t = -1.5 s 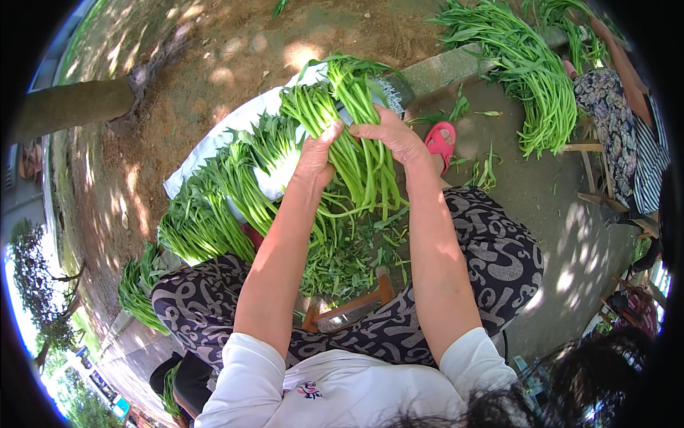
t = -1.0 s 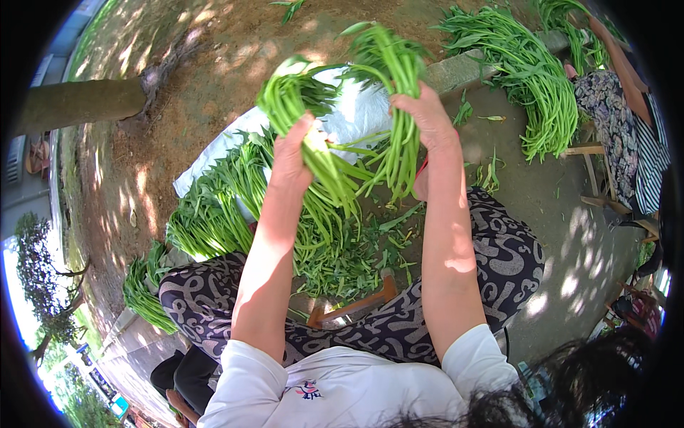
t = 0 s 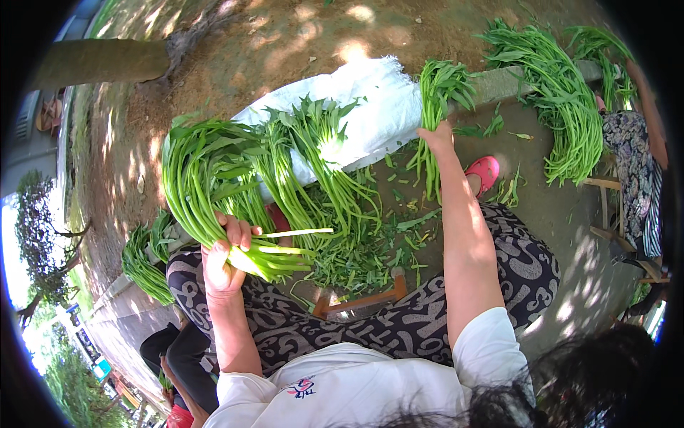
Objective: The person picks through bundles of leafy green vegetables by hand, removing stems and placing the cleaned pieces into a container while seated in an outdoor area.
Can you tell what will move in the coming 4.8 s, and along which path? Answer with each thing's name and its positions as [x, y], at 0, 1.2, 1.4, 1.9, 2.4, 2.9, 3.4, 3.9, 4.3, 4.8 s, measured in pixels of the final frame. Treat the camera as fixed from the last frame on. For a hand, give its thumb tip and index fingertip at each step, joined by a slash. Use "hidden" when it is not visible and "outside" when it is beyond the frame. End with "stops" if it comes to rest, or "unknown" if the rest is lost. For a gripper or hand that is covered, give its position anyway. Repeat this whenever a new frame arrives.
large bunch of water spinach: [203, 209] [287, 233] [285, 243] [271, 256] [266, 257] [270, 257] [261, 246] [272, 245] [272, 233] [287, 245]
small bunch of water spinach: [436, 116] [440, 135] stops
left hand: [219, 246]/[225, 218] [334, 285]/[320, 254] [326, 307]/[316, 256] [309, 275]/[307, 253] [299, 267]/[294, 242] [257, 276]/[277, 234] [280, 252]/[270, 216] [291, 265]/[293, 230] [289, 240]/[285, 218] [292, 260]/[303, 226]
right hand: [419, 132]/[431, 125] [291, 284]/[297, 247] [294, 284]/[301, 247] [294, 277]/[295, 249] [296, 274]/[291, 247] [296, 280]/[291, 241] [297, 271]/[300, 242] [315, 248]/[316, 238] [424, 195]/[421, 186] [311, 256]/[312, 242]

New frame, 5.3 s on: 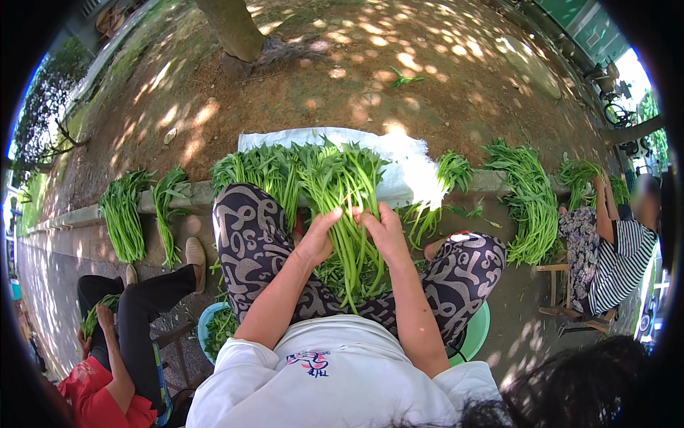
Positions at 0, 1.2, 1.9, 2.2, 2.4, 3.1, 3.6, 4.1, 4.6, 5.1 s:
left hand: [340, 212]/[354, 211] [335, 207]/[346, 204] [339, 209]/[344, 201] [345, 217]/[354, 210] [339, 211]/[343, 201] [336, 209]/[337, 198] [353, 225]/[352, 213] [341, 228]/[339, 217] [347, 219]/[343, 215] [349, 226]/[349, 220]
right hand: [364, 214]/[363, 214] [359, 212]/[360, 212] [364, 208]/[364, 207] [358, 212]/[358, 212] [372, 204]/[370, 205] [375, 205]/[377, 200] [360, 215]/[356, 205] [396, 197]/[397, 202] [370, 210]/[373, 210] [359, 221]/[364, 214]

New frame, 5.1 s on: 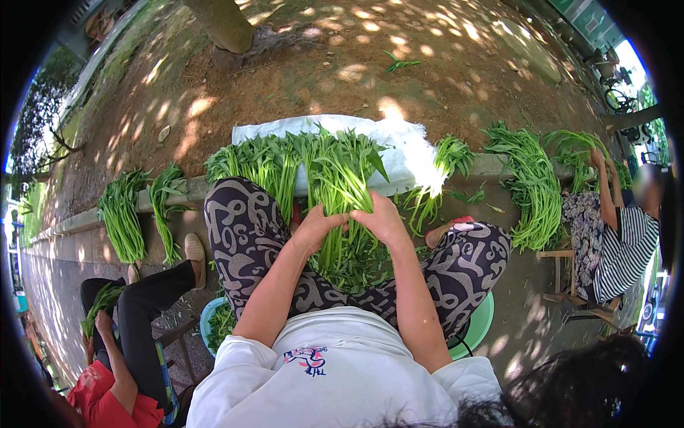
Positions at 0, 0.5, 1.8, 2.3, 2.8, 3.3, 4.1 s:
large bunch of water spinach: [344, 196] [325, 204] [347, 198] [347, 211] [341, 208] [341, 210] [324, 207]
left hand: [345, 215]/[345, 209] [327, 201]/[328, 200] [347, 213]/[348, 205] [334, 205]/[331, 197] [326, 197]/[327, 192] [330, 199]/[329, 193] [328, 199]/[335, 198]
right hand: [355, 210]/[361, 203] [412, 179]/[415, 179] [360, 201]/[358, 191] [396, 186]/[397, 181] [407, 185]/[408, 178] [402, 183]/[405, 178] [330, 235]/[339, 220]

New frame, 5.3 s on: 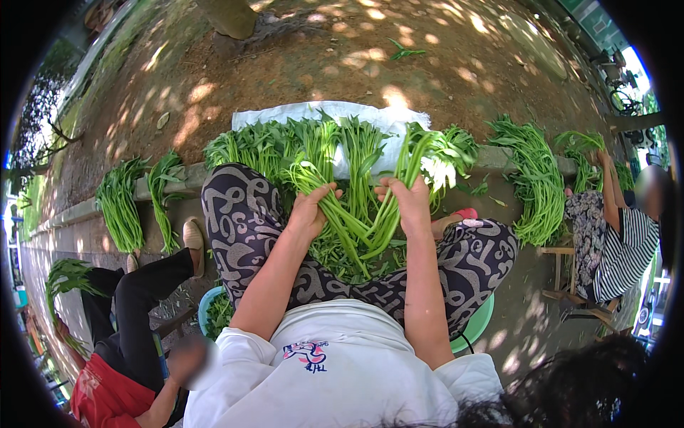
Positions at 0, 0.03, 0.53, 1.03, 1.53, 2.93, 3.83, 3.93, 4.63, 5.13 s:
large bunch of water spinach: [358, 214] [358, 214] [325, 196] [343, 192] [369, 197] [337, 186] [339, 184] [343, 183] [331, 185] [341, 195]
left hand: [328, 187]/[330, 186] [328, 186]/[330, 185] [328, 184]/[336, 184] [325, 181]/[340, 180] [334, 196]/[331, 190] [325, 179]/[348, 179] [320, 178]/[347, 178] [319, 177]/[347, 177] [318, 184]/[346, 180] [321, 195]/[324, 185]
right hand: [392, 181]/[392, 171] [388, 182]/[388, 172] [333, 219]/[338, 201] [345, 206]/[345, 203] [379, 184]/[378, 182] [342, 211]/[350, 204] [341, 207]/[346, 204] [342, 207]/[346, 205] [340, 209]/[346, 196] [352, 200]/[344, 194]

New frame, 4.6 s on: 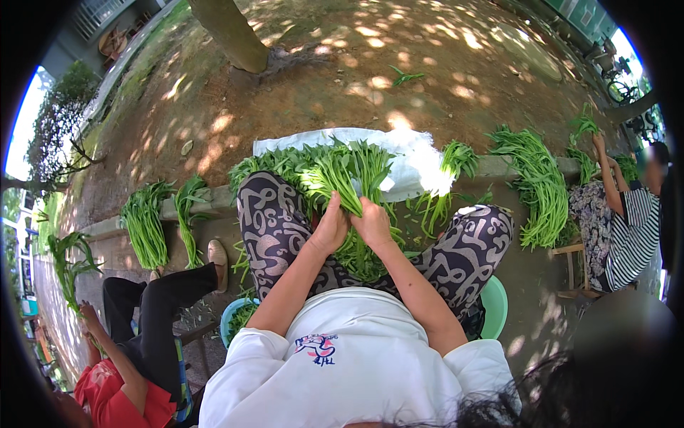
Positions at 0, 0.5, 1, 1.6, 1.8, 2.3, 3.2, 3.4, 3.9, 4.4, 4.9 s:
large bunch of water spinach: [344, 194] [352, 200] [402, 208] [353, 202] [353, 200] [353, 200] [362, 199] [349, 202] [361, 201] [378, 200] [354, 205]
left hand: [333, 191]/[357, 189] [335, 202]/[338, 194] [332, 204]/[332, 200] [349, 216]/[348, 206] [350, 218]/[349, 207] [351, 221]/[349, 209] [341, 214]/[343, 204] stops
right hand: [352, 215]/[357, 204] [361, 202]/[355, 198] [420, 175]/[424, 172] [350, 215]/[351, 210] [354, 212]/[354, 209] [352, 217]/[351, 210] [360, 210]/[361, 200] [350, 222]/[347, 208] [360, 209]/[356, 202] [373, 195]/[373, 194] [348, 223]/[345, 215]

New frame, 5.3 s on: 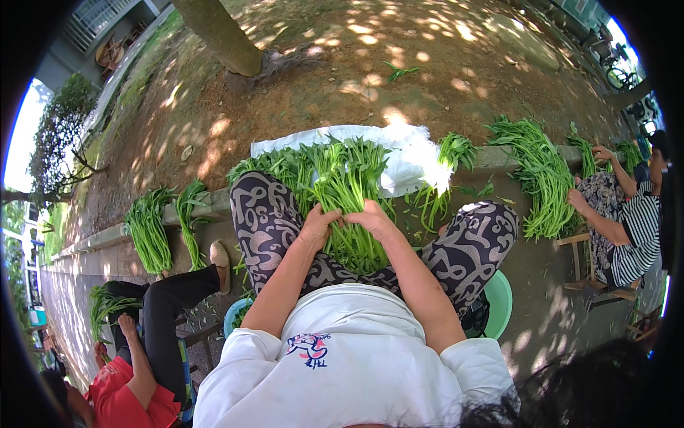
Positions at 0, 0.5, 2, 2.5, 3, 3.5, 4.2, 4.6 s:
large bunch of water spinach: [348, 201] [367, 198] [352, 197] [352, 197] [366, 197] [370, 195] [358, 199] [367, 196]
left hand: [339, 211]/[338, 206] [327, 209]/[323, 203] [336, 206]/[340, 204] [342, 210]/[342, 204] [342, 213]/[341, 206] [340, 211]/[342, 205] [340, 212]/[338, 203] [336, 212]/[335, 206]
right hand: [345, 218]/[343, 209] [366, 193]/[365, 190] [347, 208]/[347, 199] [346, 213]/[347, 196] [362, 201]/[364, 193] [365, 199]/[365, 192] [352, 206]/[352, 194] [360, 202]/[358, 192]

